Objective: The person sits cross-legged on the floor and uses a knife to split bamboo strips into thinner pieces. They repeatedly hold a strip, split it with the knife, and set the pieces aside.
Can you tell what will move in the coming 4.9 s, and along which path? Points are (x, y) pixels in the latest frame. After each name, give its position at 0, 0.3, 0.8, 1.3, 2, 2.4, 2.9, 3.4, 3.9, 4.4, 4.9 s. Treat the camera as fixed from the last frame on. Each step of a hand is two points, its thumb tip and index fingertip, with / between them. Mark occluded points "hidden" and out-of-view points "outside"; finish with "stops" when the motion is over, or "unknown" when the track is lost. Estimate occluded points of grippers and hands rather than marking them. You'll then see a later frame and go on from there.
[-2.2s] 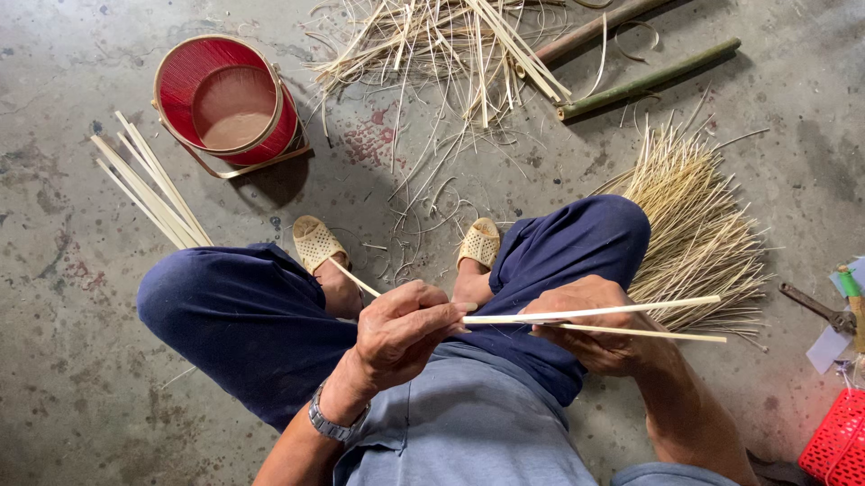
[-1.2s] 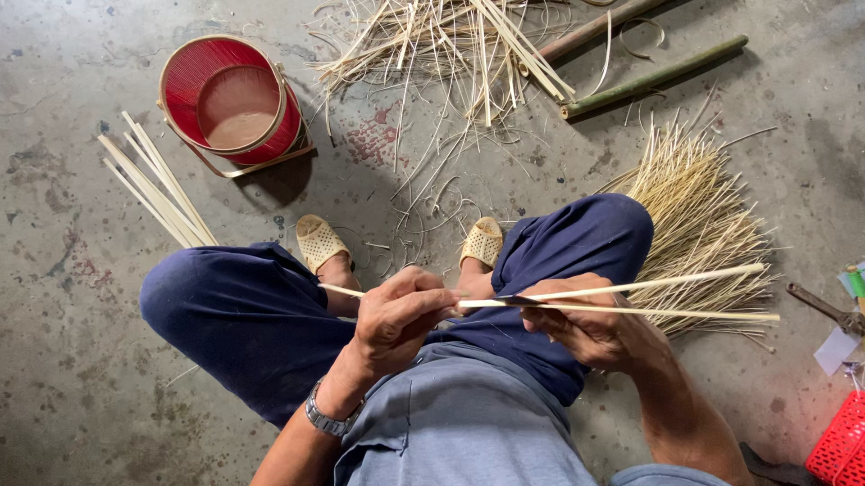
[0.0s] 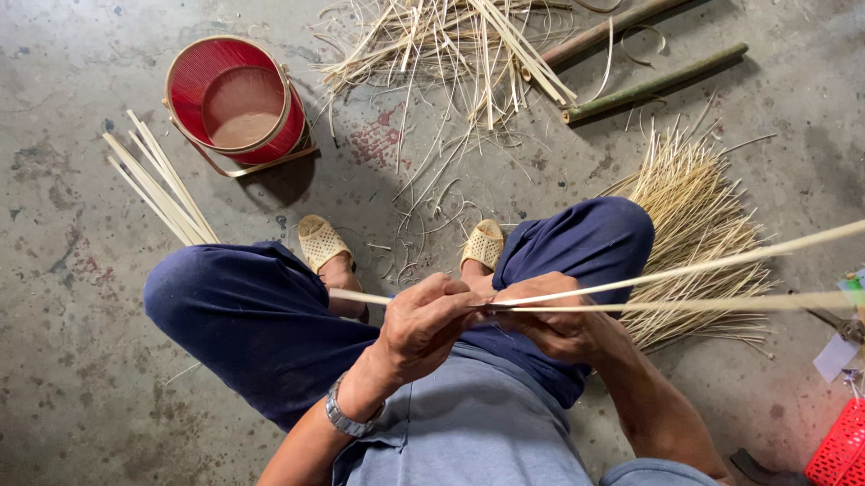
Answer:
knife with wooden handle: (503, 309) (529, 298) (500, 302) (529, 293) (516, 290) (501, 296) (492, 291) (532, 280) (527, 289) (537, 284) (549, 276)
thin bamboo strip: (595, 297) (594, 289) (609, 285) (621, 274) (642, 273) (647, 285) (660, 263) (665, 164) (661, 191) (654, 201) (652, 204)
thin bamboo strip: hidden hidden hidden hidden hidden hidden hidden hidden (570, 119) (433, 175) (381, 177)
left hand: (482, 316)/(485, 293) (460, 310)/(460, 291) (482, 310)/(481, 291) (449, 308)/(448, 295) (452, 308)/(451, 280) (459, 313)/(459, 297) (467, 306)/(469, 288) (471, 290)/(477, 285) (462, 275)/(466, 272) (433, 252)/(441, 254) (425, 249)/(440, 247)
right hand: (501, 320)/(496, 315) (525, 311)/(519, 293) (502, 314)/(496, 305) (525, 300)/(519, 289) (517, 301)/(505, 285) (504, 309)/(496, 296) (493, 308)/(481, 296) (510, 264)/(505, 258) (509, 249)/(500, 251) (517, 243)/(510, 247) (537, 243)/(528, 250)

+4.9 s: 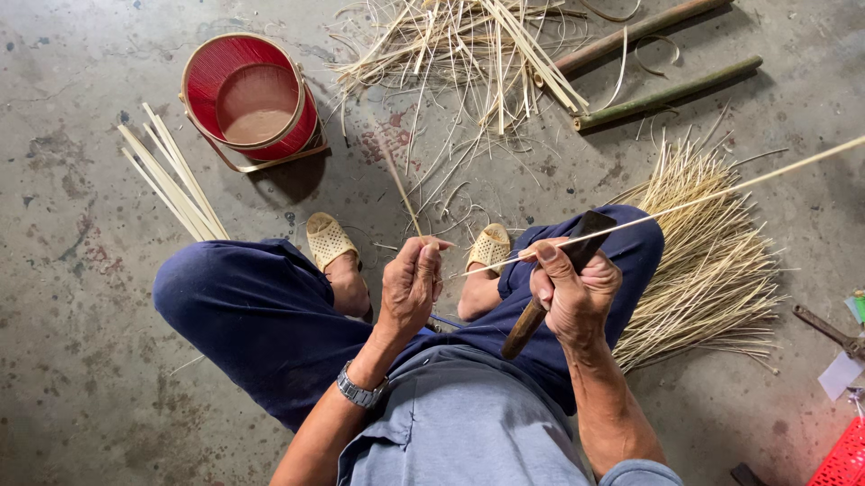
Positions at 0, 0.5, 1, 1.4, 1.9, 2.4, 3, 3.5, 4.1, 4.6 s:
knife with wooden handle: (557, 281) (571, 280) (627, 278) (572, 274) (670, 215) (622, 229) (594, 229) (494, 249) (595, 287) (520, 254)
thin bamboo strip: (662, 212) (662, 224) (666, 240) (680, 176) (639, 214) (639, 178) (675, 154) (527, 190) (510, 263) (418, 221)
thin bamboo strip: (395, 175) (335, 144) (342, 124) (411, 197) stops
left hand: (434, 249)/(449, 248) (439, 248)/(447, 242) (404, 232)/(414, 228) (493, 282)/(498, 269) (454, 283)/(456, 277) (448, 282)/(450, 274) (415, 237)/(409, 211) (544, 209)/(553, 183) (512, 280)/(514, 258) (408, 227)/(406, 220)
right hand: (546, 247)/(536, 254) (564, 245)/(552, 252) (634, 241)/(623, 253) (565, 226)/(564, 234) (694, 163)/(691, 168) (659, 165)/(640, 162) (588, 187)/(569, 192) (474, 242)/(469, 232) (575, 294)/(557, 280) (481, 264)/(481, 229)

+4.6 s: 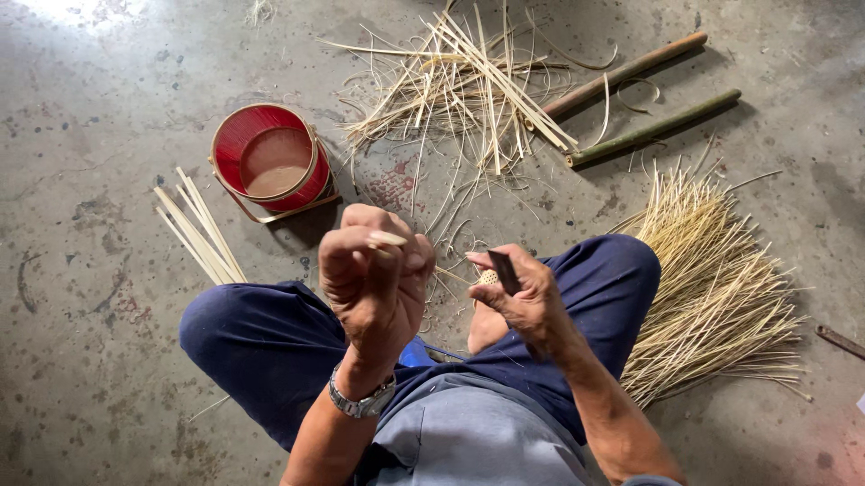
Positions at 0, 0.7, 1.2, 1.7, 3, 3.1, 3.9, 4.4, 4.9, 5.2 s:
knife with wooden handle: (510, 279) (820, 203) outside (781, 274) (485, 319) (480, 320) (528, 299) (537, 306) (607, 320) (715, 334)
thin bamboo strip: (412, 254) (756, 180) (843, 243) (714, 250) hidden hidden hidden hidden hidden hidden
thin bamboo strip: (404, 233) (404, 233) (404, 233) (404, 233) (385, 217) (378, 219) (373, 115) (319, 169) (339, 233) (420, 283)
left hand: (389, 256)/(385, 250) (388, 247)/(381, 223) (392, 278)/(391, 268) (393, 290)/(390, 282) (395, 254)/(384, 269) (391, 251)/(385, 262) (372, 165)/(373, 164) (332, 178)/(335, 178) (309, 184)/(313, 182) (274, 180)/(276, 177)
right hand: (473, 290)/(473, 259) (828, 154)/(815, 154) outside (794, 218)/(798, 224) (464, 308)/(453, 306) (461, 315)/(451, 312) (518, 258)/(508, 252) (526, 272)/(513, 280) (573, 297)/(576, 306) (671, 328)/(671, 332)

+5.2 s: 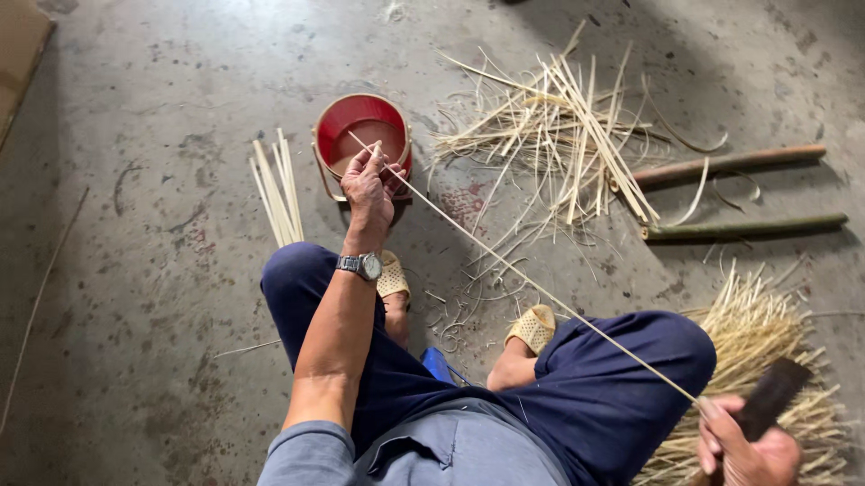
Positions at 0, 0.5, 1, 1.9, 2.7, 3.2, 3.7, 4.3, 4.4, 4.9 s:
knife with wooden handle: (750, 421) (738, 405) (652, 377) (582, 390) (581, 391) (572, 402) (561, 416) (561, 395) (560, 393) (549, 388)
thin bamboo strip: (514, 267) (509, 257) (498, 281) (526, 275) (519, 279) (517, 276) (511, 278) (490, 278) (489, 281) (466, 307)
left hand: (374, 148)/(376, 147) (310, 119)/(325, 115) (549, 326)/(553, 307) (561, 378)/(575, 356) (561, 380)/(574, 358) (557, 379)/(569, 362) (549, 389)/(558, 372) (542, 384)/(554, 362) (538, 386)/(548, 365) (537, 382)/(539, 367)
right hand: (706, 402)/(704, 406) (703, 377)/(703, 384) (656, 358)/(640, 339) (577, 401)/(580, 379) (574, 397)/(577, 380) (580, 411)/(577, 373) (575, 429)/(569, 385) (571, 416)/(565, 378) (572, 416)/(564, 384) (558, 401)/(549, 388)

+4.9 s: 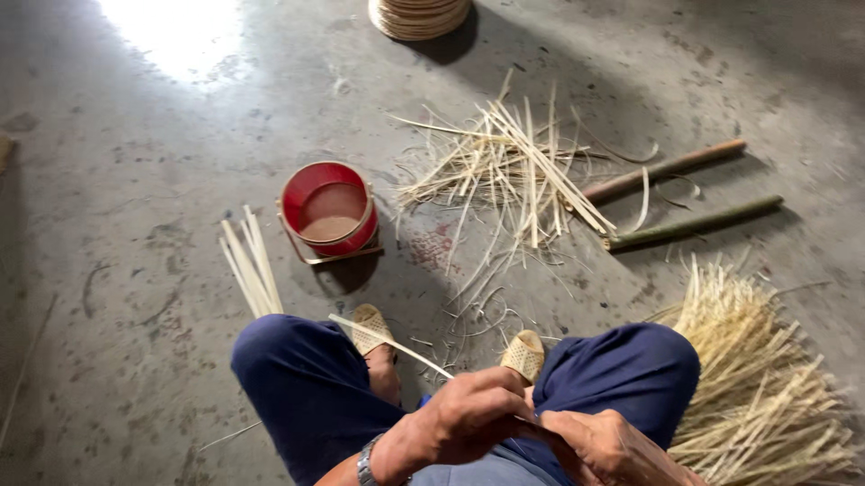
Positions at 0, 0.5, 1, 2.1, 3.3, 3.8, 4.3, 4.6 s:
knife with wooden handle: (543, 431) (559, 411) (554, 413) (580, 412) (554, 409) (578, 401) (558, 403) (576, 399)
thin bamboo strip: (439, 370) (438, 369) (475, 373) (518, 390) (567, 404) (593, 399) (606, 402) (620, 400)
left hand: (526, 430)/(524, 415) (514, 400)/(510, 388) (525, 408)/(529, 379) (514, 395)/(513, 376) (530, 402)/(536, 382) (509, 396)/(505, 379) (530, 402)/(538, 375) (507, 393)/(508, 377)
right hand: (555, 442)/(544, 431) (554, 422)/(550, 409) (553, 425)/(547, 412) (571, 414)/(567, 411) (550, 412)/(546, 405) (567, 409)/(562, 399) (554, 411)/(550, 400) (568, 406)/(558, 401)

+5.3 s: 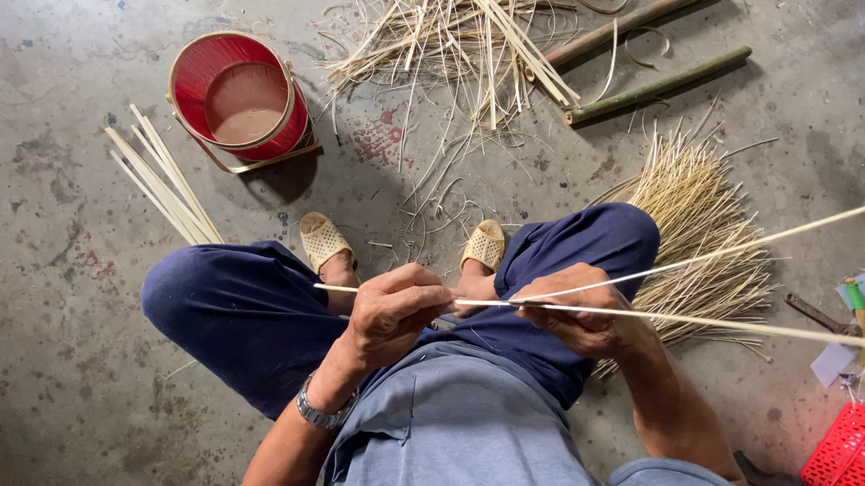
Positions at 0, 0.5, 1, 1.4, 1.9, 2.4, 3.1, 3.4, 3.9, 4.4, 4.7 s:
knife with wooden handle: (538, 305) (509, 301) (519, 292) (502, 294) (514, 284) (497, 287) (485, 287) (498, 278) (489, 281) (478, 274) (487, 269)
thin bamboo strip: (595, 308) (599, 311) (605, 299) (621, 306) (629, 293) (638, 294) (647, 278) (652, 265) (651, 289) (651, 247) (651, 241)
left hand: (454, 310)/(453, 292) (482, 308)/(480, 288) (452, 297)/(448, 286) (476, 299)/(471, 287) (458, 299)/(456, 284) (467, 303)/(465, 277) (465, 301)/(467, 284) (449, 298)/(449, 284) (455, 291)/(454, 282) (454, 285)/(459, 283) (445, 288)/(450, 287)
right hand: (533, 316)/(520, 308) (509, 312)/(500, 301) (514, 306)/(506, 295) (501, 306)/(488, 293) (514, 304)/(500, 290) (501, 306)/(495, 300) (492, 301)/(481, 299) (498, 294)/(491, 292) (483, 297)/(479, 298) (474, 289)/(464, 293) (479, 286)/(477, 294)

